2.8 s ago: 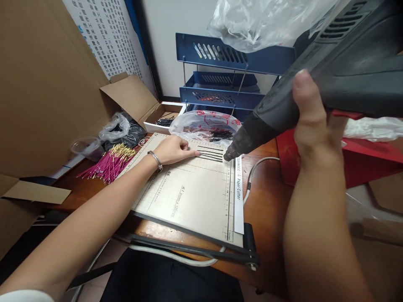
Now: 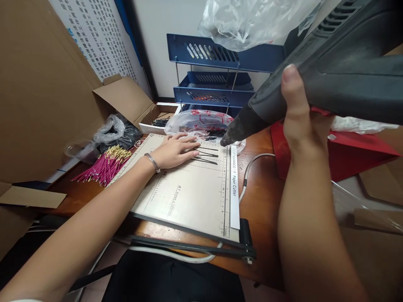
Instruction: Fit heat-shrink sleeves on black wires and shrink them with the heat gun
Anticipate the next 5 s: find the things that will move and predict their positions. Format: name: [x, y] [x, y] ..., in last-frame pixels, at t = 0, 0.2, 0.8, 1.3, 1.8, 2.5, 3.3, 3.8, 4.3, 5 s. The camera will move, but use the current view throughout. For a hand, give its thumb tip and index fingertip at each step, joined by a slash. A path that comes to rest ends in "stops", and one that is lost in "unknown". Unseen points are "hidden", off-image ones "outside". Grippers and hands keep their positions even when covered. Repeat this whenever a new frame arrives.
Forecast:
dark grey heat gun: [318, 71] [318, 69] [314, 74] [319, 66] [316, 69] [318, 68] [305, 69] [296, 69] [326, 112] [302, 127]
left hand: [199, 152]/[201, 146] [200, 153]/[201, 143] [200, 152]/[200, 140] [206, 159]/[207, 144] [201, 158]/[199, 157] [198, 148]/[191, 153] unknown
right hand: [283, 73]/[304, 60] [285, 76]/[305, 57] [278, 80]/[299, 62] [288, 75]/[307, 51] [288, 77]/[305, 56] [305, 68]/[315, 44] unknown

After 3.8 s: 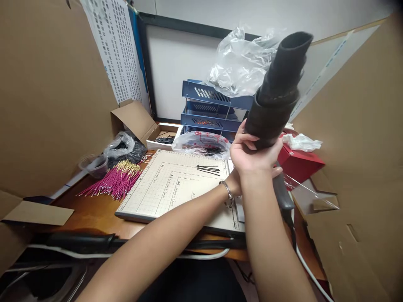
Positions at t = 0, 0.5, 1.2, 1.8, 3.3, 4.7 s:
dark grey heat gun: [269, 117] [287, 139] [275, 147] [275, 157] stops
bunch of sleeved black wires: [208, 169] [208, 169] [211, 170] [212, 170] [213, 168] [202, 184]
left hand: [275, 170]/[283, 163] [264, 192]/[268, 195] [207, 166]/[204, 167] [210, 162]/[208, 165] [210, 168]/[208, 168] [188, 180]/[191, 185]
right hand: [285, 131]/[266, 123] [291, 153]/[274, 138] [276, 162]/[263, 148] [278, 169]/[262, 158] [224, 166]/[231, 159] [229, 164]/[233, 157]

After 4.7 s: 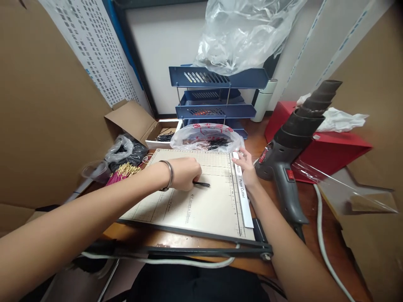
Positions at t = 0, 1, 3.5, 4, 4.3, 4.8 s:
bunch of sleeved black wires: [201, 184] [167, 132] hidden hidden hidden hidden
left hand: [186, 180]/[188, 186] [163, 141]/[165, 139] unknown

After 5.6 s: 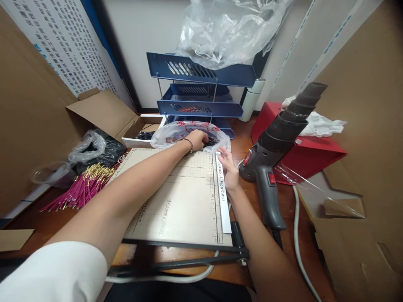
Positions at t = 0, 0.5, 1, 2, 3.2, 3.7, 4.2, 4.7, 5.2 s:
bunch of short black wires: hidden [207, 140] [203, 137] [192, 170] [195, 172] [191, 173] [195, 175] stops
left hand: [203, 144]/[208, 143] [204, 145]/[204, 144] [201, 136]/[200, 138] [189, 169]/[190, 170] [193, 164]/[194, 167] [189, 163]/[196, 164] [191, 170]/[195, 167] stops
right hand: [219, 155]/[219, 148] [219, 156]/[218, 148] [219, 155]/[218, 148] [217, 156]/[215, 151] [215, 156]/[213, 152] [202, 174]/[205, 159] [208, 168]/[204, 163] [207, 171]/[205, 166] [203, 169]/[202, 168]

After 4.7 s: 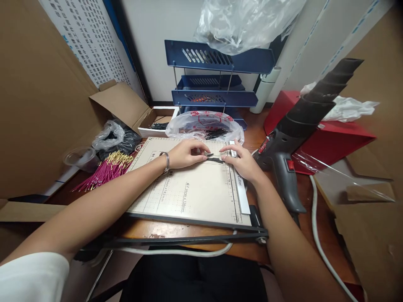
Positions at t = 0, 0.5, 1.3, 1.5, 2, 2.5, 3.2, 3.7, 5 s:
left hand: [206, 158]/[209, 155] [209, 159]/[209, 156] [209, 142]/[209, 150] [212, 154]/[212, 154] [212, 150]/[211, 155] [212, 145]/[210, 153] [208, 128]/[203, 136] [211, 152]/[210, 153] [206, 153]/[210, 154]
right hand: [221, 158]/[219, 154] [217, 157]/[216, 156] [219, 151]/[220, 155] [219, 149]/[220, 153] [218, 148]/[218, 152] [227, 141]/[226, 145] [216, 151]/[216, 154] [221, 149]/[222, 146] [221, 152]/[219, 154]

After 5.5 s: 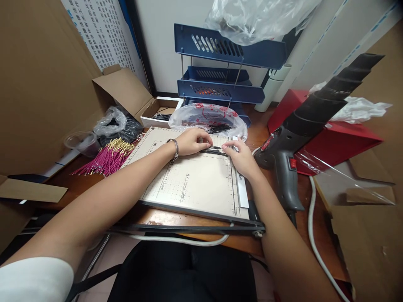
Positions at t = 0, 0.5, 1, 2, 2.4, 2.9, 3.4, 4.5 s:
right hand: [222, 147]/[221, 148] [225, 146]/[224, 147] [225, 145]/[224, 145] [226, 143]/[228, 141] [225, 143]/[226, 143] stops

